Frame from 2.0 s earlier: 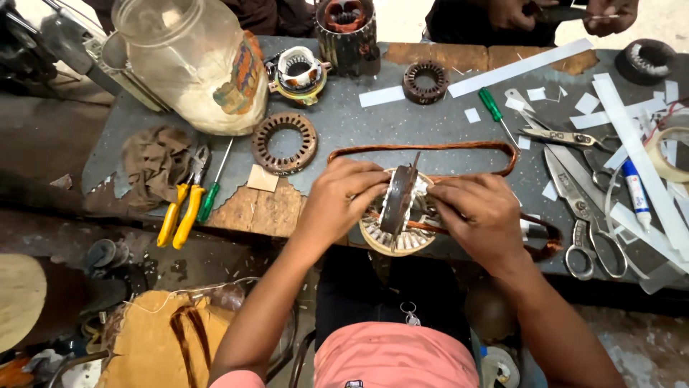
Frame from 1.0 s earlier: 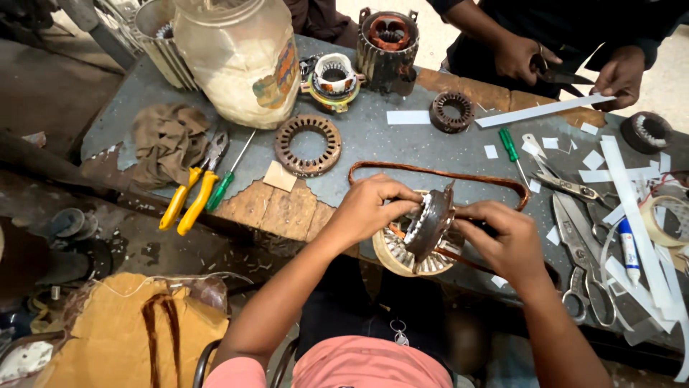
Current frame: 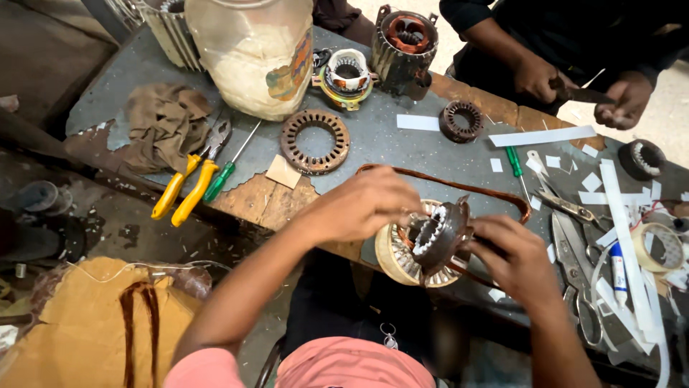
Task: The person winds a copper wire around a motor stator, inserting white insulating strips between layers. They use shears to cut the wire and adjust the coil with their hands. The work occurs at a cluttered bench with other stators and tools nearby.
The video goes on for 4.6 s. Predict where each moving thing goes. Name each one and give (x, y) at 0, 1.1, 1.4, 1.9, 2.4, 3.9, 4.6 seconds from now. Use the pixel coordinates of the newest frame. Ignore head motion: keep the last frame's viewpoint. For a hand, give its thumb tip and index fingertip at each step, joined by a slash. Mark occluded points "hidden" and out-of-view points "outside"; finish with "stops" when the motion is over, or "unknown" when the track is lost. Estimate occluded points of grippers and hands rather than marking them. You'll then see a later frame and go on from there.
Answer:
dark metal stator with white slot liners: (442, 236) (457, 242) (459, 239) (431, 242) (436, 230) (436, 230) (439, 238)
copper wire coil: (474, 275) (430, 216) (434, 210) (470, 246) (480, 259) (476, 282) (476, 300)
left hand: (403, 221)/(421, 210) (419, 238)/(454, 200) (417, 246)/(459, 201) (413, 222)/(426, 146) (435, 273)/(422, 182) (407, 205)/(437, 195) (473, 260)/(493, 242)
right hand: (469, 247)/(475, 229) (475, 264)/(479, 247) (472, 262)/(479, 245) (451, 271)/(460, 238) (516, 285)/(515, 257) (578, 348)/(569, 335) (577, 365)/(565, 356)

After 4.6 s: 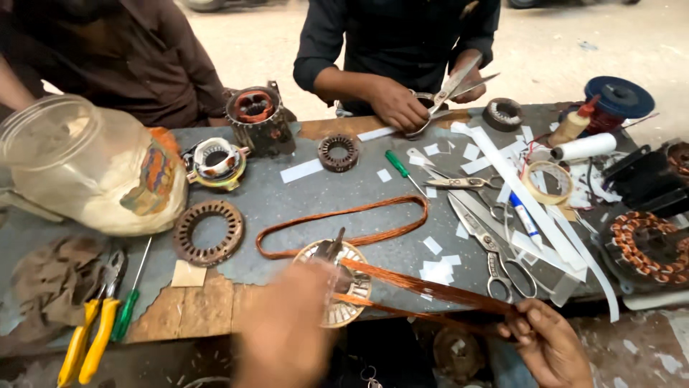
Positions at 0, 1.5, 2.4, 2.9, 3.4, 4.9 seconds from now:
copper wire coil: (431, 299) (394, 292) (388, 289) (391, 294) (447, 305) (440, 302)
left hand: (336, 292)/(342, 269) (472, 314)/(477, 305) (466, 323)/(474, 308) (466, 326)/(462, 315) (427, 305)/(429, 284) (402, 289)/(409, 274)
right hand: (537, 318)/(524, 314) (538, 325)/(523, 314) (462, 327)/(442, 303) (469, 325)/(441, 301) (449, 320)/(420, 301) (412, 315)/(402, 310)

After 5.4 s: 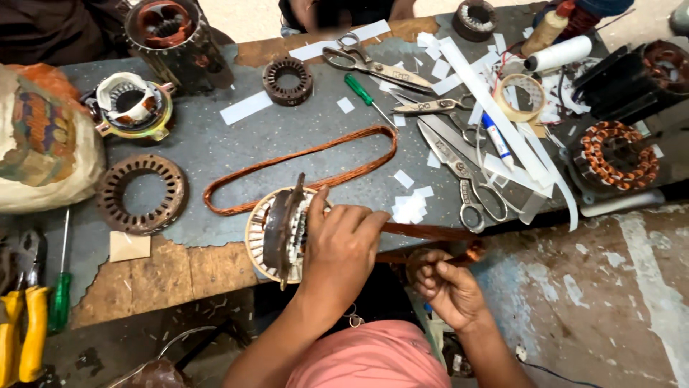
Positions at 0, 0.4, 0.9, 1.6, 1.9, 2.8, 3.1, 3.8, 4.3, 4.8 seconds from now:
copper wire coil: (415, 239) (360, 230) (383, 318) (357, 252) (354, 239) (364, 186) stops
left hand: (375, 229)/(384, 215) (426, 260)/(415, 240) (354, 326)/(359, 320) (301, 291)/(295, 271) (297, 285)/(291, 266) (276, 240)/(284, 228) (263, 240)/(269, 230) (275, 239)/(289, 226) (264, 233)/(274, 225) (269, 239)/(279, 227)
right hand: (443, 267)/(430, 260) (444, 270)/(393, 263) (451, 261)/(411, 242) (326, 300)/(314, 280) (335, 299)/(325, 279) (312, 265)/(311, 255) (315, 263)/(312, 248) (310, 261)/(311, 250) (313, 258)/(313, 246) (313, 255)/(316, 247)

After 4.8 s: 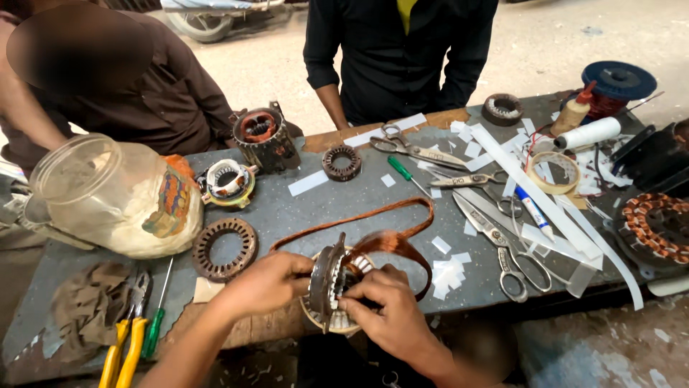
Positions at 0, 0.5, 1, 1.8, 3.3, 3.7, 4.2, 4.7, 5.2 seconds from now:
copper wire coil: (390, 245) (385, 250) (379, 249) (379, 245) (386, 261) stops
left hand: (309, 289)/(319, 279) (306, 288)/(317, 269) (305, 293)/(319, 281) (305, 291)/(311, 277) outside/(306, 357) outside outside outside (407, 387)/(411, 373)
right hand: (345, 305)/(348, 298) (345, 302)/(352, 301) (342, 314)/(345, 305) (346, 305)/(343, 298) (436, 296)/(444, 277) (431, 290)/(432, 276) (417, 302)/(420, 292) (407, 329)/(408, 306) (415, 330)/(418, 322)

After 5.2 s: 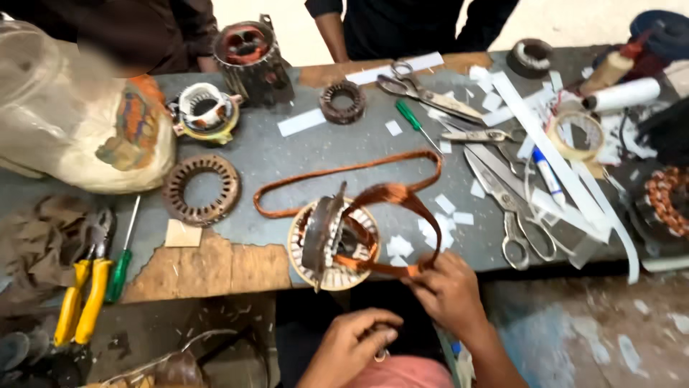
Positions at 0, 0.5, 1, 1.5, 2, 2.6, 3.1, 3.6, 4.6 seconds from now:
dark metal stator with white slot liners: (324, 234) (324, 234) (324, 234) (324, 234) (324, 234) (311, 229) (315, 232) (317, 226) (312, 230)
copper wire coil: (393, 216) (393, 216) (393, 216) (393, 216) (393, 216) (382, 206) (382, 215) (386, 203) (380, 208)
small white insulating paper piece: hidden (435, 246) (362, 314) (345, 329) (342, 256) (324, 254) (327, 257) hidden hidden
left hand: (394, 329)/(399, 317) (396, 342)/(398, 327) (354, 318)/(357, 300) (337, 332)/(341, 322) (250, 254)/(248, 238) (285, 249)/(287, 234) (288, 251)/(289, 241) (294, 244)/(297, 233) (293, 240)/(301, 220)
right hand: (405, 277)/(409, 269) (437, 257)/(438, 254) (372, 326)/(369, 307) (358, 332)/(357, 323) (359, 265)/(358, 248) (337, 257)/(338, 243) (342, 276)/(339, 249) (336, 275)/(336, 245) (372, 194)/(361, 187)

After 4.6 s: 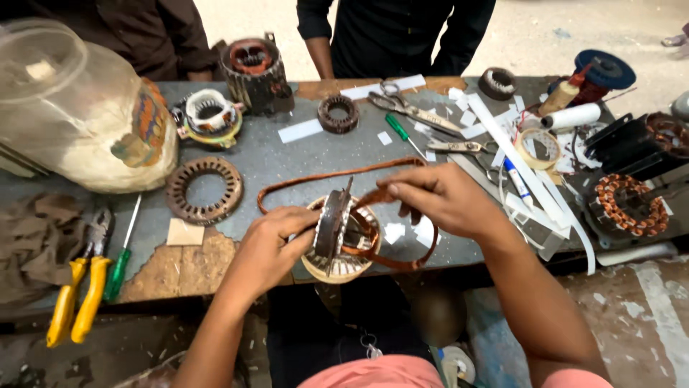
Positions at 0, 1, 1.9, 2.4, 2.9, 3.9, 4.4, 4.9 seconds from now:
copper wire coil: (393, 205) (390, 222) (355, 227) (351, 251) (361, 256) (360, 266) (358, 264) (355, 263)
left hand: (312, 234)/(319, 214) (311, 222)/(323, 208) (311, 233)/(324, 215) (312, 221)/(319, 201) (318, 221)/(326, 208) (320, 216)/(323, 202) (316, 217)/(321, 204) (314, 217)/(320, 203)
right hand: (393, 189)/(380, 183) (401, 213)/(387, 202) (374, 241)/(375, 213) (359, 227)/(357, 212) (365, 219)/(367, 207) stops

